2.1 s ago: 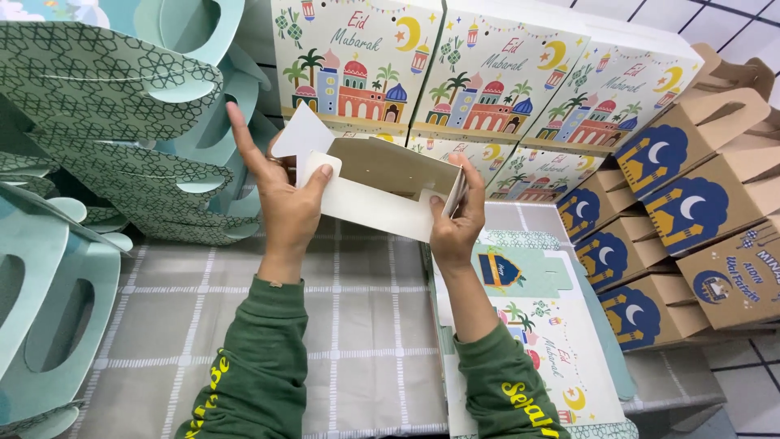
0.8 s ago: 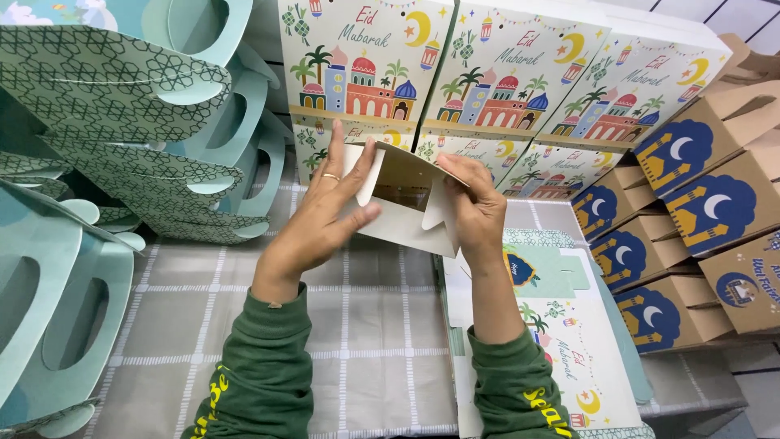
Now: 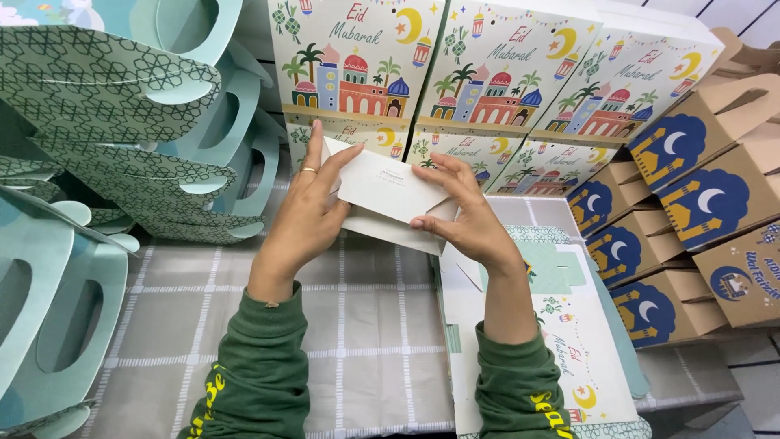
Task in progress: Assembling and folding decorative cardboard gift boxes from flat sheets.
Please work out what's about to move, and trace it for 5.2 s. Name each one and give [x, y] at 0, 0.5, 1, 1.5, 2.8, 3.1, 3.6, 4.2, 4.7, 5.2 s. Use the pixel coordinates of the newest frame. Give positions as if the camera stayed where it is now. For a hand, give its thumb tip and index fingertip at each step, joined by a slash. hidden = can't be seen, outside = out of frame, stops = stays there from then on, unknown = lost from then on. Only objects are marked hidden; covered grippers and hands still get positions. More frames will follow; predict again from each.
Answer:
white Eid Mubarak gift box with mint sides: [385, 201] [384, 207] [387, 214] [387, 214] [382, 221] [381, 224] [378, 247] [381, 189] [364, 192] [386, 230]
left hand: [339, 204]/[362, 151] [352, 209]/[354, 152] [352, 201]/[352, 165] [356, 202]/[348, 162] [343, 213]/[353, 170] [362, 193]/[362, 185] [347, 205]/[327, 180] [337, 178]/[305, 127] [343, 179]/[303, 119] [356, 177]/[332, 127]
right hand: [410, 227]/[417, 167] [413, 218]/[417, 171] [422, 213]/[418, 177] [417, 219]/[418, 179] [411, 214]/[409, 184] [405, 220]/[405, 189] [409, 202]/[421, 195] [447, 206]/[458, 175] [448, 175]/[459, 153] [444, 174]/[419, 158]

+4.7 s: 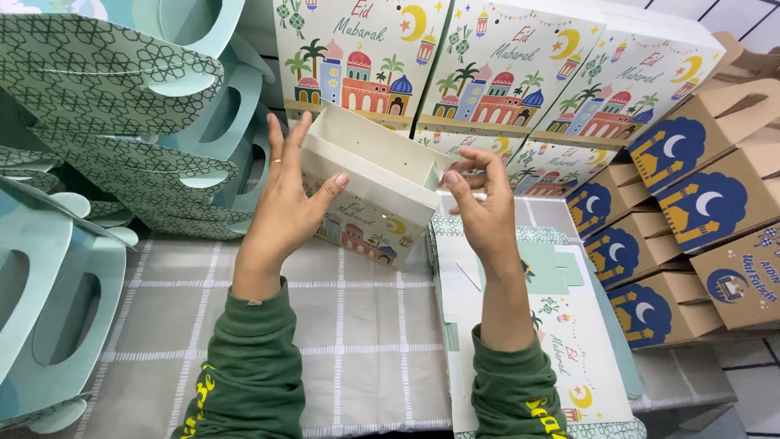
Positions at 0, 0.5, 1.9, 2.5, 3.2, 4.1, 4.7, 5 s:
white Eid Mubarak gift box with mint sides: [366, 189] [387, 227] [395, 244] [395, 243] [382, 242] [401, 278] [384, 272] [370, 243]
left hand: [345, 175]/[306, 114] [358, 174]/[334, 123] [371, 195]/[363, 240] [399, 253]/[366, 257] [347, 208]/[352, 254] [377, 181]/[376, 206] [380, 180]/[385, 180] [330, 232]/[337, 184]
right hand: [449, 173]/[461, 152] [446, 172]/[420, 156] [464, 212]/[430, 243] [457, 220]/[437, 239] [391, 237]/[418, 265] [437, 199]/[431, 237] [452, 191]/[445, 235] [459, 175]/[449, 209]

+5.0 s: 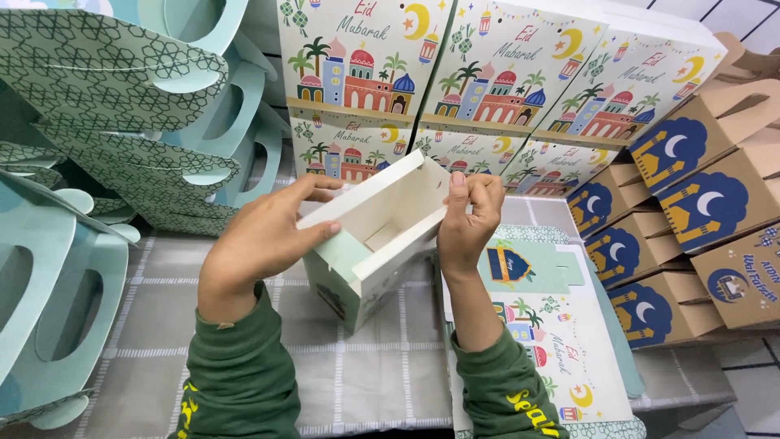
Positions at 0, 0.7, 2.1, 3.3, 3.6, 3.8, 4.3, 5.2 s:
white Eid Mubarak gift box with mint sides: [372, 241] [381, 226] [375, 209] [380, 206] [370, 224] [368, 239] stops
left hand: [332, 229]/[338, 182] [329, 193]/[317, 190] [324, 203]/[332, 179] [387, 259]/[378, 192] [387, 251]/[371, 207] [397, 227]/[386, 187] [396, 205]/[392, 166] [403, 213]/[384, 175]
right hand: [460, 173]/[450, 208] [475, 168]/[447, 184] [434, 205]/[426, 196] [421, 188]/[418, 160] [406, 230]/[394, 198] [428, 184]/[422, 150] [394, 202]/[392, 163] [388, 201]/[391, 177]

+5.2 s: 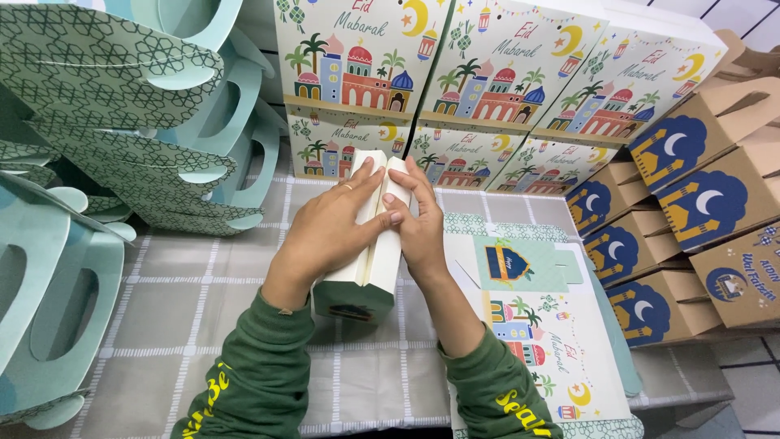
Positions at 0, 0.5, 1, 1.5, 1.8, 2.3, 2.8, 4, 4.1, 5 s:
white Eid Mubarak gift box with mint sides: [364, 240] [367, 243] [365, 243] [367, 241] [366, 241] [369, 247] [370, 233] [366, 229] [366, 228] [358, 221]
left hand: [402, 211]/[383, 172] [371, 199]/[376, 175] [366, 200]/[376, 168] [376, 200]/[371, 177] [397, 249]/[383, 181] [386, 255]/[411, 194] [342, 216]/[365, 192] [382, 244]/[400, 200] [378, 245]/[394, 205] [382, 205]/[382, 179]
right hand: [387, 199]/[390, 175] [384, 215]/[385, 190] [380, 216]/[378, 192] [390, 208]/[384, 232] [402, 216]/[400, 203] [401, 193]/[389, 171] [405, 189]/[420, 182] [392, 240]/[396, 187] [391, 255]/[391, 187] [373, 233]/[387, 177]

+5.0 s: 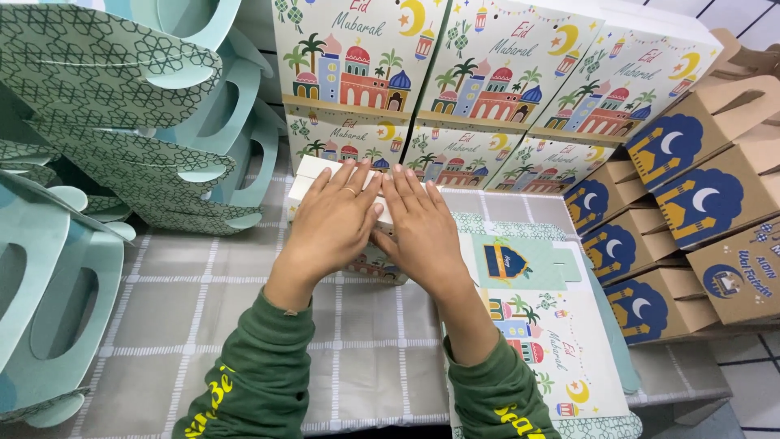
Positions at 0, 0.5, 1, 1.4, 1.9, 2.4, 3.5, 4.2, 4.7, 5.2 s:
white Eid Mubarak gift box with mint sides: [357, 221] [362, 220] [361, 219] [365, 221] [362, 221] [371, 214] [365, 230] [365, 229] [370, 235] [381, 234]
left hand: [380, 205]/[381, 179] [368, 187]/[378, 169] [334, 174]/[339, 163] [340, 175]/[350, 167] [350, 188]/[360, 167] [327, 183]/[332, 158] [396, 208]/[392, 188] [392, 202]/[390, 191] [401, 212]/[393, 195] [389, 225]/[393, 156]
right hand: [372, 233]/[386, 177] [381, 226]/[378, 197] [365, 228]/[389, 180] [370, 225]/[374, 191] [362, 228]/[378, 181] [395, 228]/[415, 168] [410, 233]/[405, 199] [398, 237]/[393, 193] [386, 250]/[395, 198] [373, 251]/[370, 176]

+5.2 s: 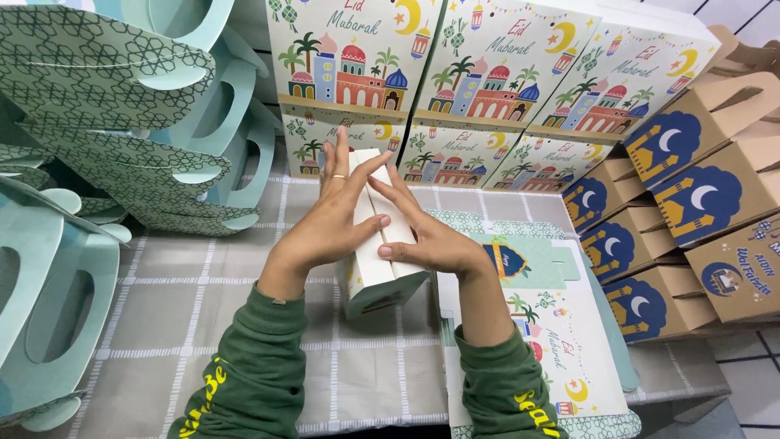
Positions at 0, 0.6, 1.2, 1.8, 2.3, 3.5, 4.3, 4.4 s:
white Eid Mubarak gift box with mint sides: [378, 234] [377, 235] [376, 235] [373, 236] [372, 233] [366, 221] stops
left hand: [386, 224]/[390, 155] [391, 202]/[369, 147] [388, 198]/[376, 159] [376, 202]/[374, 175] [391, 242]/[382, 200] [353, 223]/[374, 184] [365, 228]/[372, 169] [364, 226]/[369, 162]
right hand: [369, 252]/[367, 176] [373, 237]/[400, 157] [370, 236]/[398, 164] [379, 231]/[377, 164] [406, 216]/[391, 173] [380, 197]/[392, 174] [357, 217]/[373, 201] [348, 221]/[359, 197]

